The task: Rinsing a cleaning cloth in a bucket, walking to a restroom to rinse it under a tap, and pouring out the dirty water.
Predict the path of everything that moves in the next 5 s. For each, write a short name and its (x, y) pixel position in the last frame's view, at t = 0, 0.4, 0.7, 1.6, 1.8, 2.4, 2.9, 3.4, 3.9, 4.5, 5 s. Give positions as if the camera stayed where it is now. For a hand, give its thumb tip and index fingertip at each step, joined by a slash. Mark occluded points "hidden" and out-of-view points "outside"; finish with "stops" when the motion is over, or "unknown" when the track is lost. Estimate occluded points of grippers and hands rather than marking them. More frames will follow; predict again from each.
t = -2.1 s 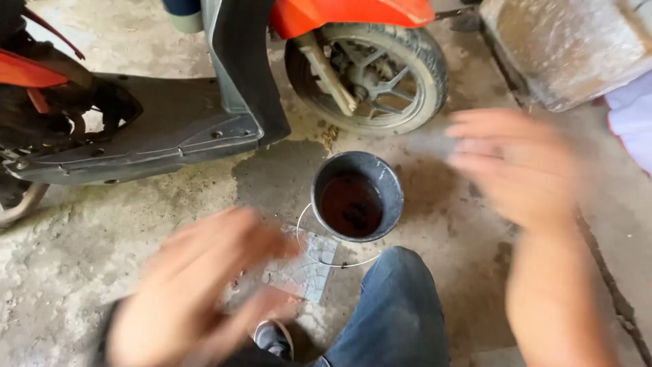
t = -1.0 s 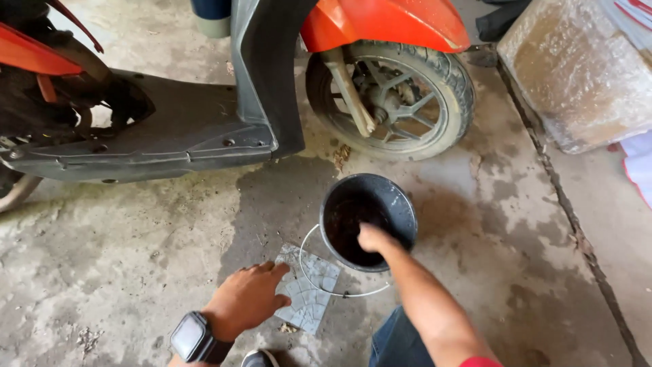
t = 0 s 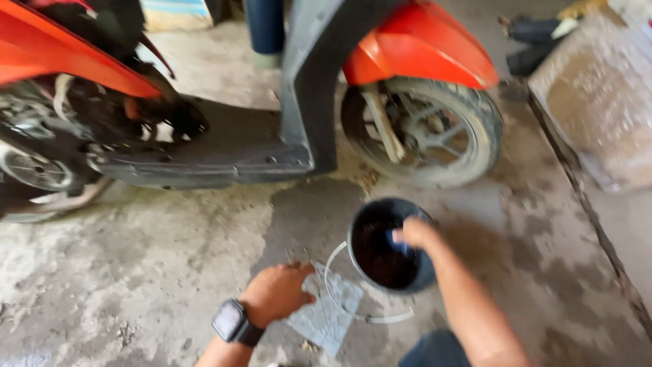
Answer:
blue cleaning cloth: (398, 240) (385, 256) (409, 219) (420, 226) (409, 225) (411, 225) (418, 226) (413, 223) (419, 226) (421, 222) (421, 218)
left hand: (313, 298)/(314, 269) (322, 293)/(326, 272) (383, 252)/(371, 208) (392, 219)/(392, 208) (397, 211)/(399, 210) (398, 201)/(398, 213) (409, 214)/(405, 212) (402, 207)/(391, 215) (407, 203)/(405, 211) (427, 217)/(417, 217) (407, 199)/(399, 205)
right hand: (392, 236)/(407, 235) (372, 244)/(384, 254) (413, 186)/(435, 199) (420, 218)/(424, 217) (400, 223)/(410, 216) (401, 221)/(404, 214) (425, 213)/(426, 216) (406, 219)/(410, 211) (411, 216)/(415, 217) (437, 207)/(432, 214) (416, 209)/(421, 205)

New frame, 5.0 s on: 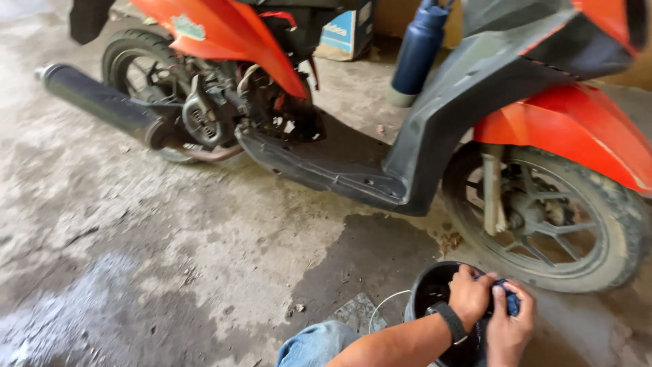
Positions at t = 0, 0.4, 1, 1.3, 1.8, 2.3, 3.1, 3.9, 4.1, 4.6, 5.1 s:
blue cleaning cloth: (504, 299) (521, 285) (556, 295) (544, 296) (450, 247) (422, 247) (360, 246) (381, 231) (401, 235) (445, 224) (443, 208)
left hand: (491, 274)/(478, 277) (521, 281)/(513, 274) (574, 316)/(576, 306) (554, 322)/(552, 313) (446, 261)/(440, 251) (316, 221)/(312, 193) (347, 196)/(341, 206) (350, 183)/(338, 179) (384, 250)/(369, 218) (390, 214)/(392, 223) (385, 219)/(390, 210)
right hand: (499, 288)/(507, 286) (529, 270)/(521, 278) (543, 262)/(535, 261) (519, 283)/(524, 270) (443, 251)/(441, 243) (337, 246)/(333, 234) (370, 269)/(379, 234) (447, 212)/(443, 208) (441, 183)/(437, 183) (527, 174)/(512, 177) (536, 170)/(520, 168)

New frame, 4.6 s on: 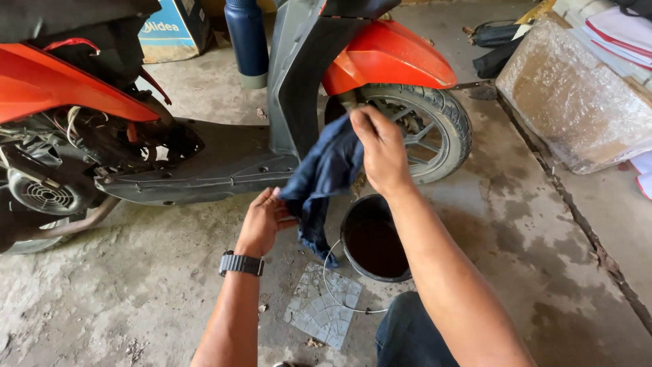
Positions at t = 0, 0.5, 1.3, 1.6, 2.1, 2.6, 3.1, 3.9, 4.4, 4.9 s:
black plastic bucket: (382, 238) (382, 238) (382, 238) (382, 238) (382, 238) (386, 240) (386, 239) (373, 229) (300, 235) (204, 280)
blue cleaning cloth: (322, 180) (314, 168) (334, 198) (359, 208) (423, 231) (425, 261) (426, 262) (416, 246) (357, 255) (273, 266)
left hand: (281, 192)/(287, 199) (279, 200)/(281, 189) (309, 222)/(295, 189) (344, 215)/(351, 196) (353, 225)/(351, 223) (368, 268)/(349, 258) (367, 269)/(356, 249) (354, 260)/(343, 243) (289, 275)/(270, 252) (189, 340)/(179, 320)
right hand: (348, 115)/(341, 122) (352, 109)/(344, 112) (343, 152)/(343, 164) (365, 167)/(370, 171) (414, 226)/(428, 213) (420, 250)/(430, 247) (421, 251)/(423, 254) (416, 261)/(411, 231) unknown

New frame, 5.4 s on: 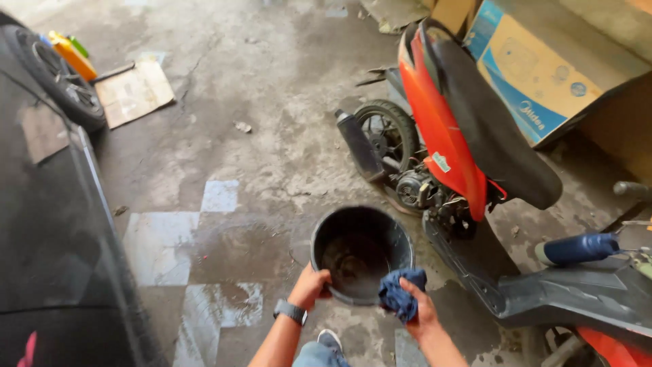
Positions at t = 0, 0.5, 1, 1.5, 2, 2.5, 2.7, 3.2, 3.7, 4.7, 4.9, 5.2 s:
black plastic bucket: (362, 255) (306, 106) (271, 9) outside outside outside outside outside outside outside outside outside
blue cleaning cloth: (401, 293) (341, 134) (304, 28) outside outside outside outside outside outside outside outside outside
left hand: (329, 281)/(329, 268) (251, 158)/(246, 159) unknown
right hand: (401, 282)/(396, 280) (336, 121)/(334, 127) (302, 17)/(299, 18) outside outside outside outside outside outside outside outside outside

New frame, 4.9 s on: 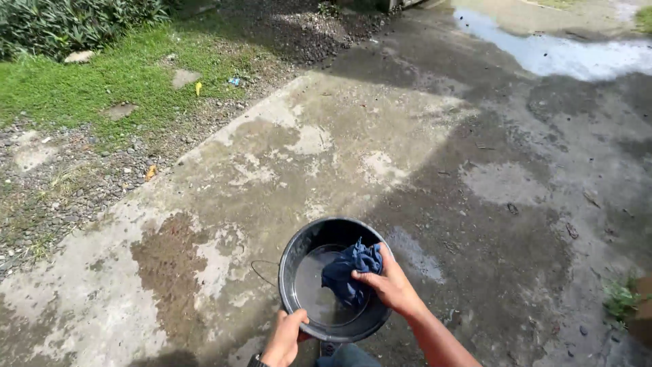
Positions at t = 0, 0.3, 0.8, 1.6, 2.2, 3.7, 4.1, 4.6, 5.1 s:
black plastic bucket: (337, 279) (326, 151) (333, 49) outside outside outside outside outside outside
blue cleaning cloth: (351, 272) (340, 165) (335, 89) (347, 15) outside outside stops
left hand: (305, 311)/(299, 312) (302, 181)/(295, 183) (314, 72)/(308, 70) outside outside outside outside outside outside
right hand: (353, 269)/(363, 252) (341, 148)/(340, 134) (328, 69)/(336, 60) (349, 4)/outside outside outside outside outside outside

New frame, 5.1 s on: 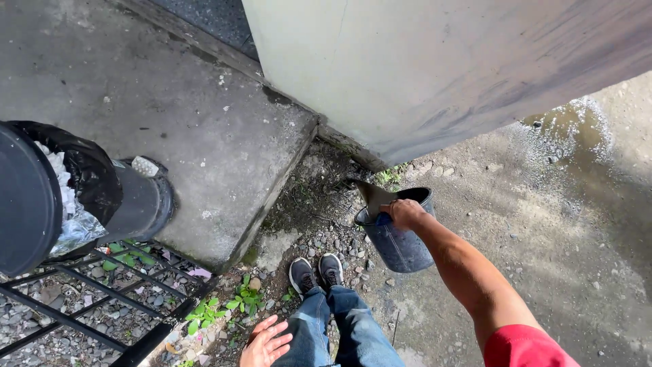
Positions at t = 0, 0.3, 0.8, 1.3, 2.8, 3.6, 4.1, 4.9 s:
black plastic bucket: (397, 229) (397, 223) (414, 215) (391, 208) (282, 208) hidden hidden (257, 157)
blue cleaning cloth: (383, 218) (378, 209) (371, 199) (396, 244) (282, 247) (273, 168) stops
small dark wet scrap: hidden hidden hidden hidden (357, 176) (357, 176) (355, 177) (372, 171)
left hand: (272, 323)/(276, 317) (275, 320)/(279, 314) (290, 310)/(292, 303) (312, 296)/(316, 288) (265, 279)/(268, 262) unknown
right hand: (396, 214)/(378, 209) (396, 206)/(374, 201) (388, 196)/(381, 198) (399, 236)/(384, 231) (304, 278)/(301, 253) (366, 194)/(367, 203) (359, 182)/(361, 186) (380, 169)/(380, 171)

